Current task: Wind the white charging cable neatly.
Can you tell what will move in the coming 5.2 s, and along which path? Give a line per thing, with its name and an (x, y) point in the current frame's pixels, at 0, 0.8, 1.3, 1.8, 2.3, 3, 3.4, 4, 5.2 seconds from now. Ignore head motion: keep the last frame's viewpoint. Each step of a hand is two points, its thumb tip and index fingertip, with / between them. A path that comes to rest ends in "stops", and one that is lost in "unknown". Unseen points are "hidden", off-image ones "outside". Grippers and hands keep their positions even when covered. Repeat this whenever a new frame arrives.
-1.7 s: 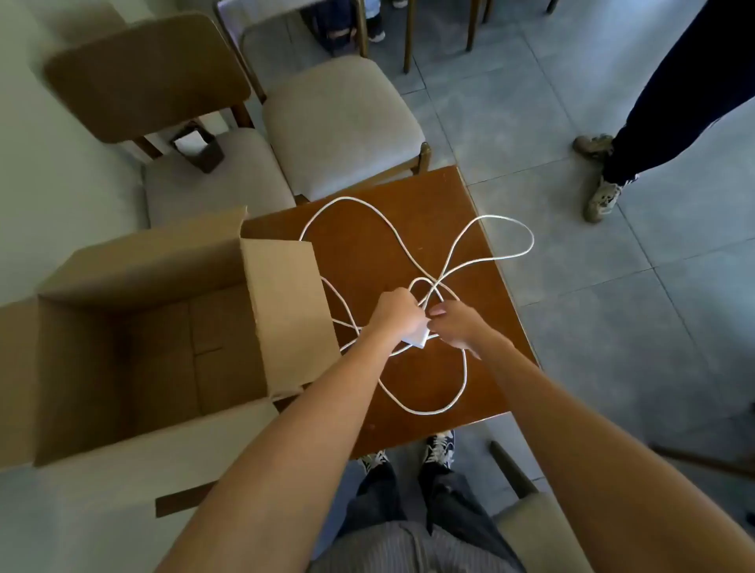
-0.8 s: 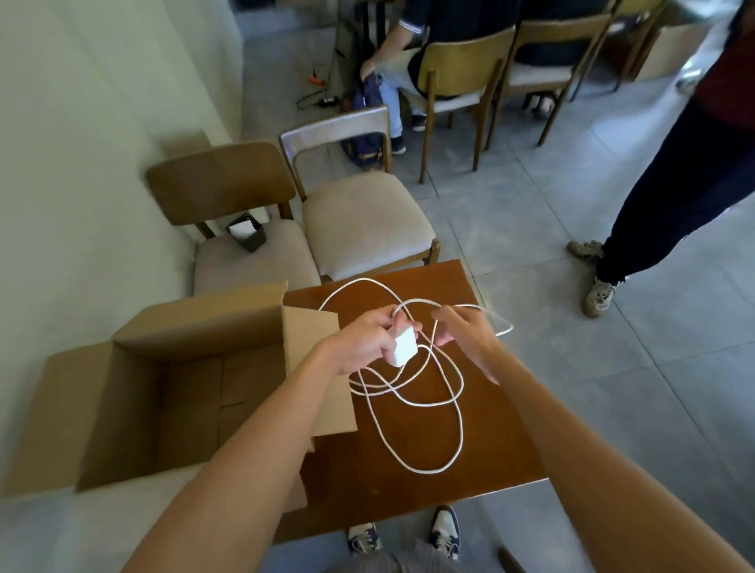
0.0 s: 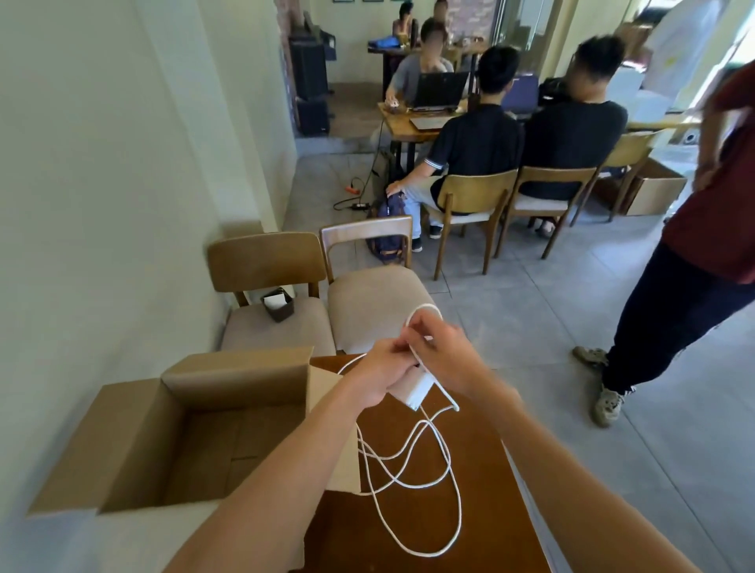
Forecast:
white charging cable with adapter: (412, 388) (402, 370) (411, 376) (451, 362) (429, 351) (416, 306) (419, 353) (428, 284) (389, 344)
left hand: (426, 346)/(429, 347) (421, 330)/(431, 338) (437, 338)/(437, 342) (435, 295)/(438, 299) (454, 271)/(472, 259) (437, 227)/(454, 217) (451, 291)/(473, 291) (429, 251)/(437, 235) (422, 282)/(424, 285)
right hand: (403, 328)/(406, 335) (445, 329)/(427, 365) (431, 297)/(423, 318) (449, 290)/(432, 301) (448, 290)/(424, 293) (434, 314)/(430, 344) (438, 316)/(458, 332) (439, 261)/(431, 264) (440, 272)/(422, 289)

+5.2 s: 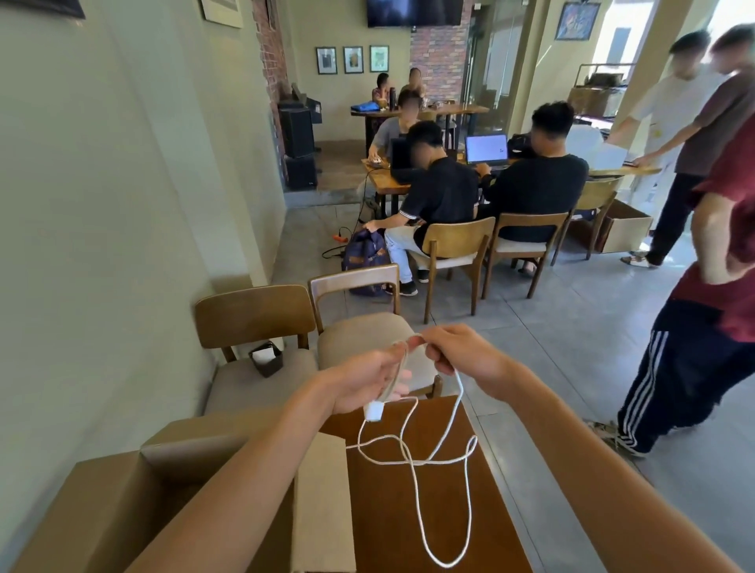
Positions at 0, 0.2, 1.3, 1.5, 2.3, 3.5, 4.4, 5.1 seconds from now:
white charging cable with adapter: (377, 406) (399, 364) (386, 432) (394, 376) (398, 389) (377, 371) (379, 382) (387, 350)
left hand: (407, 341)/(409, 342) (399, 320)/(409, 313) (407, 356)/(418, 368) (400, 332)/(424, 350) (409, 341)/(428, 357) (379, 292)/(396, 294) (393, 312)/(410, 337) (386, 281)/(404, 292)
right hand: (424, 331)/(408, 348) (414, 331)/(399, 339) (419, 337)/(409, 356) (406, 331)/(391, 343) (399, 398)/(428, 418) (393, 347)/(389, 381) (391, 308)/(395, 337) (385, 371)/(373, 384)

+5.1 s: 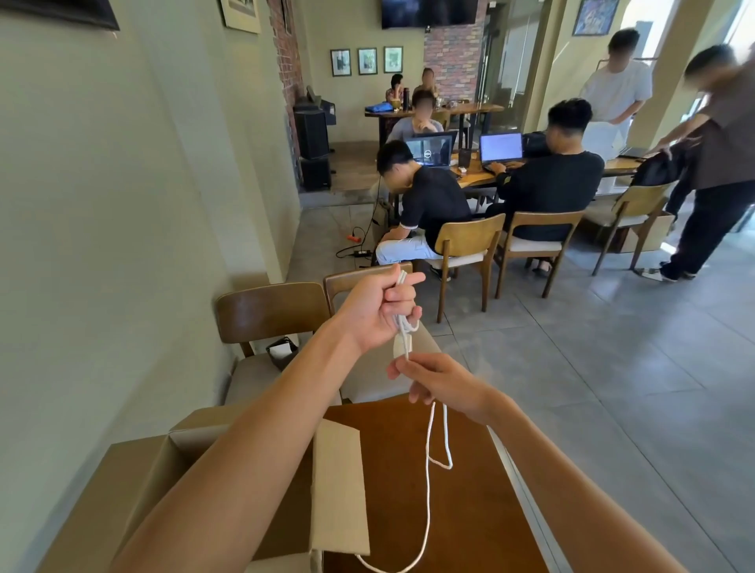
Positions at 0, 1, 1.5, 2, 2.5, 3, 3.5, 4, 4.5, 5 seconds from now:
white charging cable with adapter: (402, 339) (393, 344) (397, 340) (383, 350) (393, 372) (398, 357) (397, 357) (397, 364) (388, 320) (388, 365)
left hand: (402, 273)/(418, 284) (396, 263)/(422, 276) (397, 265)/(420, 279) (411, 272)/(436, 290) (427, 307)/(448, 317) (392, 270)/(412, 278) (409, 276)/(430, 304) (415, 280)/(440, 303) (399, 253)/(412, 267) (423, 349)/(428, 361)
right hand: (400, 359)/(388, 372) (445, 370)/(446, 377) (409, 390)/(409, 386) (421, 353)/(435, 384) (434, 292)/(416, 308) (408, 325)/(400, 318) (426, 336)/(435, 364) (417, 279)/(404, 295) (407, 333)/(403, 356) (418, 311)/(430, 330)

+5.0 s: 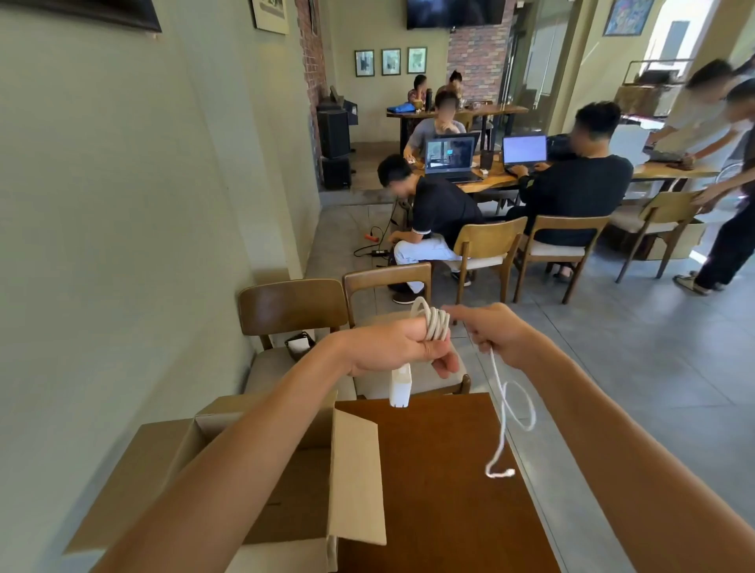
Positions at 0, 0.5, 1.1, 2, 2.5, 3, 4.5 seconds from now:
white charging cable with adapter: (410, 360) (397, 353) (410, 350) (415, 351) (412, 338) (417, 375) (402, 353)
left hand: (448, 345)/(452, 358) (423, 316)/(440, 316) (423, 287)/(419, 311) (417, 309)/(433, 312) (416, 289)/(428, 301) (438, 364)/(441, 393) (411, 307)/(423, 320)
right hand: (442, 309)/(452, 328) (419, 296)/(407, 308) (415, 374)/(407, 397) (427, 319)/(418, 303) (420, 356)/(415, 367) (455, 345)/(450, 357) (413, 366)/(407, 361)

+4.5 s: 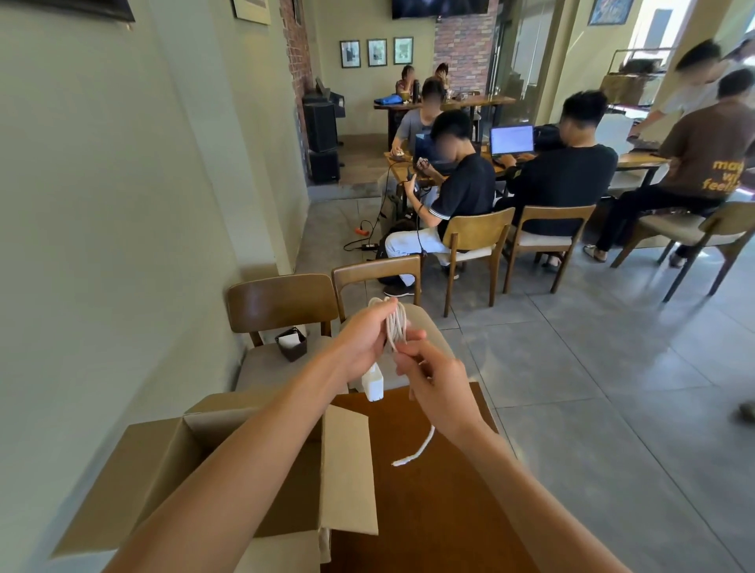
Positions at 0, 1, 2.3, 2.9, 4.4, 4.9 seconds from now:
white charging cable with adapter: (388, 345) (412, 346) (415, 346) (425, 334) (433, 325) (406, 331)
left hand: (397, 299)/(409, 312) (422, 307)/(447, 328) (408, 270)/(418, 298) (406, 264)/(432, 284) (437, 334)/(421, 318) (411, 348)/(396, 327)
right hand: (399, 358)/(393, 354) (430, 305)/(419, 322) (425, 279)/(423, 320) (430, 260)/(423, 288) (427, 293)/(421, 313) (388, 317)/(396, 319)

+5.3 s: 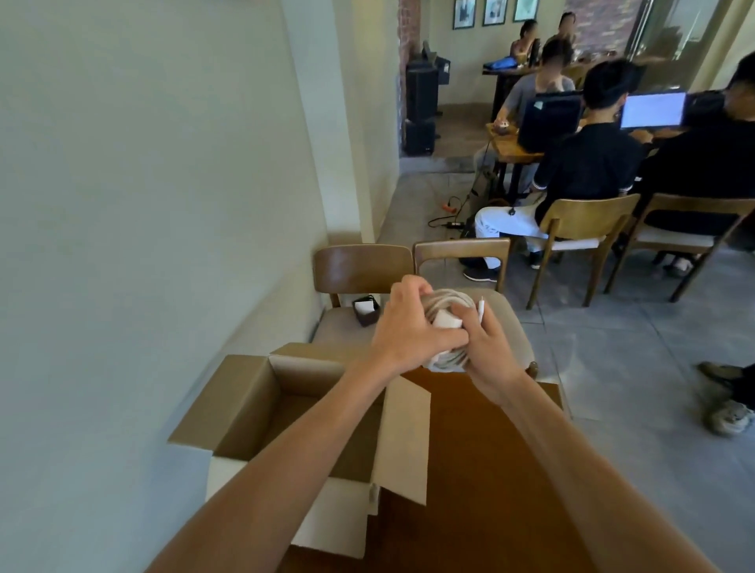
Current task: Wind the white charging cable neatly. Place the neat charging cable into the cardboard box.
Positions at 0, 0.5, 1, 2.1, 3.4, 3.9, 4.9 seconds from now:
white charging cable with adapter: (448, 326) (385, 379) (323, 400) (321, 430) (318, 424) (319, 425) (312, 424)
left hand: (467, 333)/(439, 291) (398, 364)/(389, 361) (330, 391)/(333, 390) (314, 418)/(311, 422) (314, 421)/(315, 413) (313, 423)/(318, 416) (267, 389)/(275, 384)
right hand: (452, 304)/(437, 301) (364, 353)/(362, 348) (321, 374)/(324, 381) (314, 412)/(338, 429) (334, 415)/(341, 415) (334, 417)/(339, 415) (334, 413)/(334, 413)

